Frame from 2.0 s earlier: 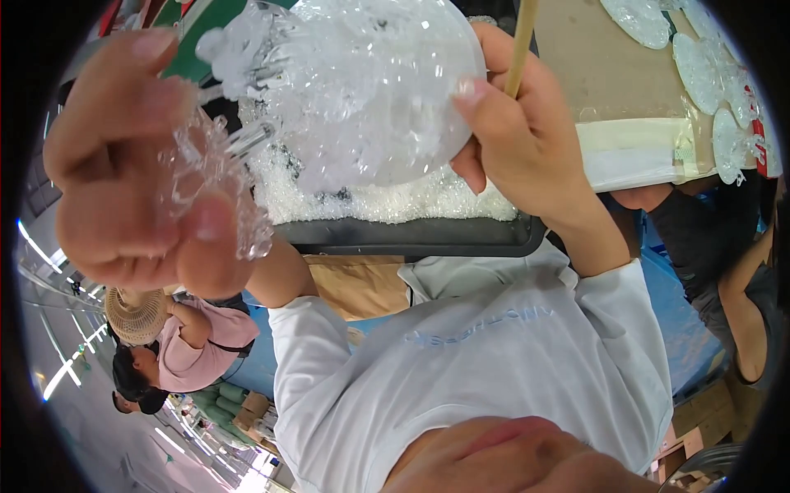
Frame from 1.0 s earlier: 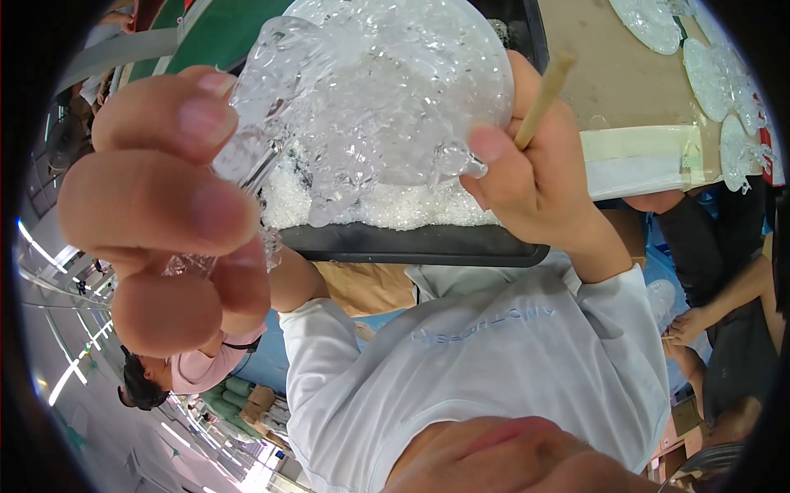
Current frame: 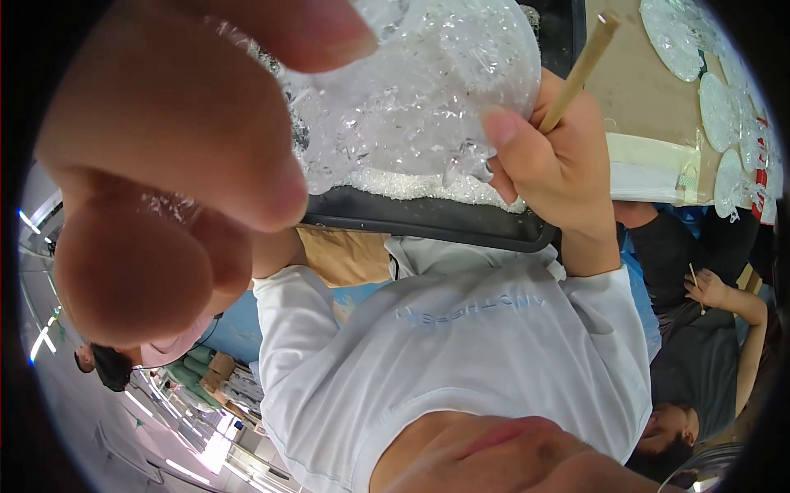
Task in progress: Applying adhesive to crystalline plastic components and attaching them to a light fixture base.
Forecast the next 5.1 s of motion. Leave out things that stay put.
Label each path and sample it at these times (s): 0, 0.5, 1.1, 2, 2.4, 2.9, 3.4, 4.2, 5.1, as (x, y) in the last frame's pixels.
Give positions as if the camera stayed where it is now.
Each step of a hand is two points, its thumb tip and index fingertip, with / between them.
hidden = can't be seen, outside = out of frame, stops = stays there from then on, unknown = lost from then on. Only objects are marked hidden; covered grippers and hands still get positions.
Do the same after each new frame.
clear crystal cross ornament on a round base: (413, 86) (422, 107) (397, 165) (405, 148) (404, 135) (399, 143) (403, 129) stops
thin wooden brush with gold ferrule: (573, 84) (587, 68) (516, 70) (543, 67) (565, 74) (558, 78) (560, 74) (548, 73) (542, 70)
left hand: (313, 199)/(350, 269) (275, 205)/(295, 258) (275, 231)/(289, 277) (259, 184)/(251, 197) (246, 158)/(231, 166) (232, 164)/(211, 169) (232, 110)/(212, 102) (303, 100)/(278, 63) (354, 43)/outside
right hand: (479, 117)/(454, 95) (491, 77)/(487, 93) (472, 196)/(484, 36) (470, 146)/(456, 26) (484, 133)/(458, 25) (493, 138)/(464, 29) (495, 145)/(456, 25) (500, 124)/(454, 27) (485, 99)/(443, 17)

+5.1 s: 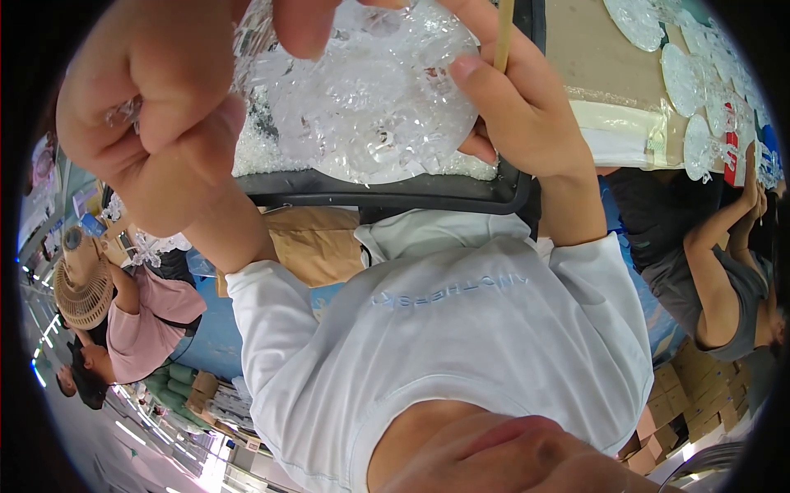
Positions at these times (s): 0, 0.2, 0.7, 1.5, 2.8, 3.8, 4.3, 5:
clear crystal cross ornament on a round base: (370, 86) (373, 86) (402, 41) (379, 50) (399, 36) (397, 46) (400, 19) outside
thin wooden brush with gold ferrule: (504, 31) (511, 28) (536, 36) (531, 34) (558, 48) (522, 43) (577, 31) outside
left hand: outside outside outside outside (176, 21)/outside (239, 75)/outside unknown
right hand: (449, 58)/outside (457, 67)/(410, 0) (453, 35)/outside (455, 51)/(426, 2) (459, 68)/(421, 51) (428, 87)/(415, 83) (490, 35)/(459, 39) (598, 22)/outside

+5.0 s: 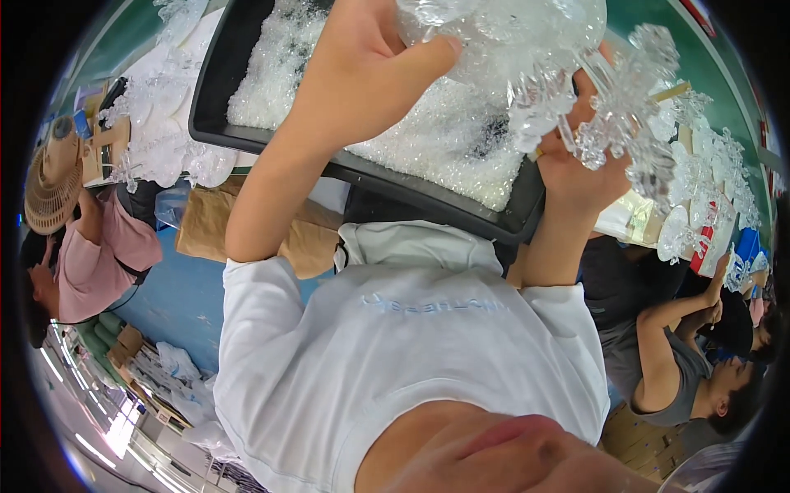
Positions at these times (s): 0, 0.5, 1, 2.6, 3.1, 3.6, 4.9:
clear crystal cross ornament on a round base: (531, 43) (538, 52) (539, 59) (534, 73) (531, 72) (519, 75) (513, 75)
thin wooden brush with gold ferrule: (660, 96) (633, 110) (616, 111) (611, 102) (617, 100) (596, 106) (593, 111)
left hand: (467, 38)/outside (453, 38)/outside (444, 42)/outside (433, 51)/outside (452, 48)/outside (435, 53)/outside (442, 57)/outside
right hand: (636, 112)/(597, 51) (600, 97)/(567, 58) (605, 103)/(555, 77) (613, 95)/(565, 75) (600, 84)/(541, 81) (596, 89)/(553, 89) (587, 92)/(560, 111)

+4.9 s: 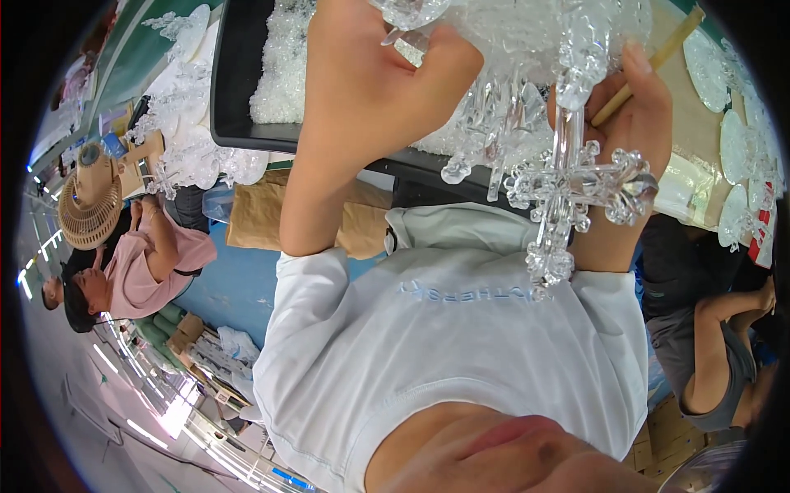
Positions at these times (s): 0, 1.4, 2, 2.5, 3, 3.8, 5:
clear crystal cross ornament on a round base: (543, 35) (528, 6) outside outside outside (440, 2) (419, 28)
thin wooden brush with gold ferrule: (642, 74) (638, 60) (609, 7) (569, 43) (547, 9) hidden (620, 118)
left hand: (450, 23)/outside (478, 37)/outside (289, 11)/outside unknown
right hand: (631, 51)/(606, 74) (646, 54)/(605, 58) (492, 37)/(483, 11) outside outside unknown

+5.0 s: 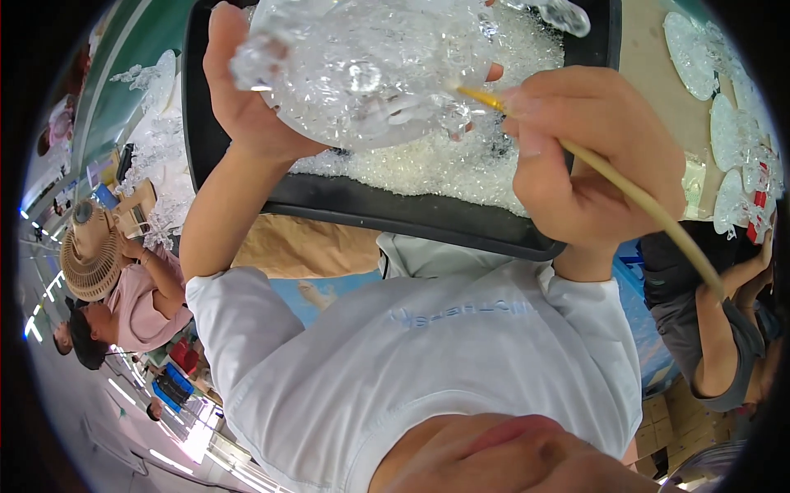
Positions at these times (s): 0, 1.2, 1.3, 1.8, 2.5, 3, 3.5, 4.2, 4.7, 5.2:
clear crystal cross ornament on a round base: (377, 62) (380, 57) (383, 57) (378, 58) (370, 61) (391, 65) (403, 72) (399, 79) (402, 88) (410, 80)
thin wooden brush with gold ferrule: (592, 160) (604, 133) (590, 138) (588, 151) (609, 138) (593, 143) (581, 135) (584, 158) (581, 161) (574, 153)
left hand: (178, 67)/outside (203, 67)/(293, 6) (222, 27)/outside unknown
right hand: (535, 105)/(531, 96) (527, 83)/(524, 64) (523, 89)/(516, 68) (533, 104)/(516, 90) (550, 87)/(547, 68) (525, 84)/(517, 61) (516, 74)/(507, 57) (529, 76)/(532, 63) (528, 75)/(531, 63) (525, 81)/(520, 64)

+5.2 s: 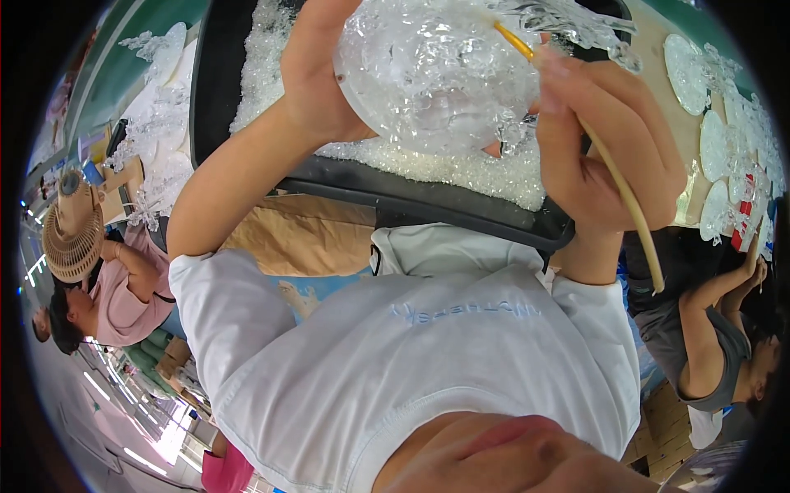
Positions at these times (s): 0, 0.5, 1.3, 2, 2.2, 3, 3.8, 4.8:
thin wooden brush with gold ferrule: (599, 142) (619, 155) (601, 131) (596, 118) (582, 117) (604, 154) (607, 143) (610, 156)
left hand: outside (313, 9)/outside outside (324, 76)/(334, 17) (314, 43)/(395, 2) (247, 35)/outside (226, 41)/(338, 8) (237, 34)/outside
right hand: (557, 77)/(561, 60) (591, 100)/(602, 86) (563, 92)/(566, 85) (562, 81)/(563, 69) (550, 80)/(555, 65) (592, 122)/(589, 99) (576, 101)/(580, 75) (581, 116)/(585, 90)

